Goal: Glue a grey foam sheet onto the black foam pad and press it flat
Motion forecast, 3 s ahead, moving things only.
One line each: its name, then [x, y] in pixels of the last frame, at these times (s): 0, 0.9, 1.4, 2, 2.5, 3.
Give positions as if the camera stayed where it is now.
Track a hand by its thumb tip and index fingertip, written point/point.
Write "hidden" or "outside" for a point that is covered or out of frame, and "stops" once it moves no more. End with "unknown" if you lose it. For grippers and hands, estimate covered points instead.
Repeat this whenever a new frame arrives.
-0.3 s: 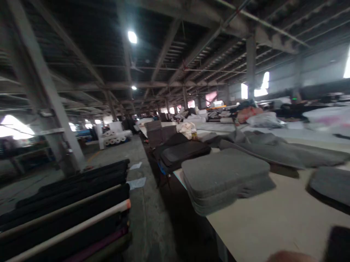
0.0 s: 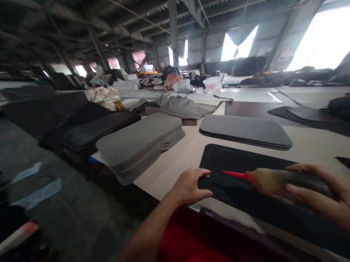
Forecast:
glue bottle with red nozzle: hidden [230, 180] [227, 177] [226, 176] [236, 178] [276, 188]
left hand: [211, 195]/[210, 174] [208, 191]/[208, 171] [208, 191]/[208, 171] [208, 192]/[208, 171] [207, 191]/[208, 170] [207, 189]/[208, 170]

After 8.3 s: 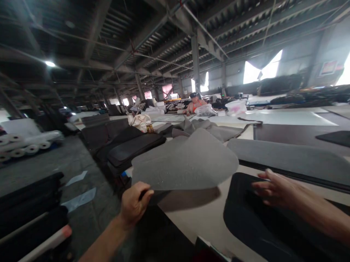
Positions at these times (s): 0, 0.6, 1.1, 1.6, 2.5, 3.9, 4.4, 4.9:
grey foam sheet: [186, 164] [181, 182] [206, 182] [323, 222] [311, 235] outside outside [342, 255]
left hand: [152, 191]/[150, 188] [135, 193]/[132, 188] [149, 188]/[149, 188] [234, 183]/[230, 186] [238, 190]/[229, 188] [232, 199]/[230, 195] [230, 203]/[230, 194] [290, 222]/[284, 203]
right hand: [260, 170]/[252, 174] [215, 166]/[215, 167] [264, 166]/[260, 169] unknown

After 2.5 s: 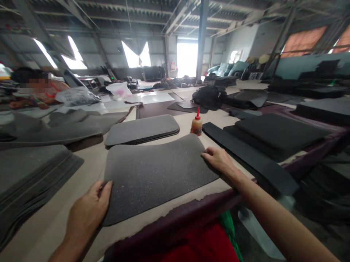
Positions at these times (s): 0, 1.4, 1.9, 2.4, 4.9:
grey foam sheet: [159, 175] [160, 179] [161, 177] [161, 177] [113, 79]
left hand: [109, 183]/[106, 185] [104, 197]/[103, 193] [106, 201]/[104, 193] [144, 178]/[141, 167] unknown

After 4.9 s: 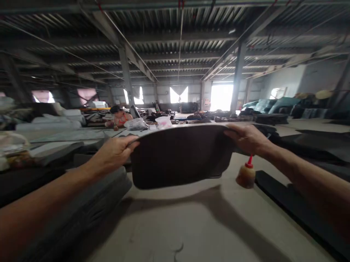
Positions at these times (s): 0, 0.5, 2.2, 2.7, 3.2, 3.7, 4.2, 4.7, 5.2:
grey foam sheet: [182, 127] [183, 161] [186, 162] stops
black foam pad: hidden hidden outside outside outside [252, 256] [209, 247] [202, 234] [202, 228]
right hand: [225, 133]/[222, 134] [213, 168]/[205, 164] outside outside outside outside [269, 249]/[257, 237] [249, 219]/[244, 207] [250, 213]/[246, 203]

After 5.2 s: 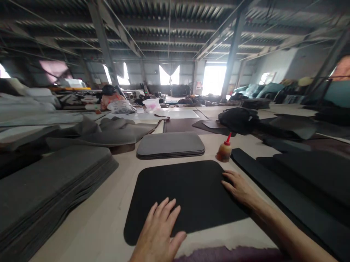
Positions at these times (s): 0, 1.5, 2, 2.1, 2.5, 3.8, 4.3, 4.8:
black foam pad: [183, 195] [183, 188] [188, 184] stops
left hand: [182, 232]/[181, 207] [182, 216]/[179, 195] [181, 216]/[179, 195] [181, 219]/[178, 196] [180, 214]/[178, 195] [171, 209]/[175, 190] [172, 211]/[176, 191] [178, 212]/[176, 193]

